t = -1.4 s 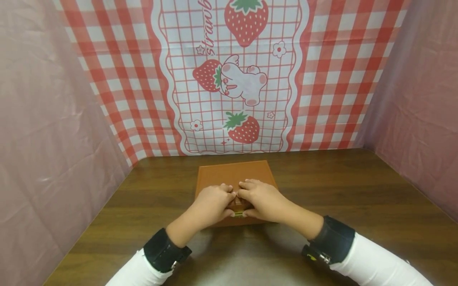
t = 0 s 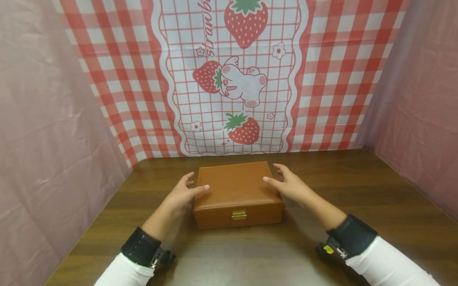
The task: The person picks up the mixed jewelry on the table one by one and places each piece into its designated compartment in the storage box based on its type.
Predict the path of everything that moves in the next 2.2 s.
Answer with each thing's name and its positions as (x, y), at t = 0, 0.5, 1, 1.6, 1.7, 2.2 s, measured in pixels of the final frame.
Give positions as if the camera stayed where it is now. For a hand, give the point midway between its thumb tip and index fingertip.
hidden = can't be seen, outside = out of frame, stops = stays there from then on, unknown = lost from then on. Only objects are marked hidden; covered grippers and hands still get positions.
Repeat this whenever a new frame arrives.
brown leather jewelry box: (238, 195) (238, 194) (240, 193) (255, 190) (256, 190) hidden
left hand: (206, 179) (208, 183) (212, 182) (226, 179) (228, 178) unknown
right hand: (272, 170) (272, 176) (274, 177) (288, 176) (289, 176) unknown

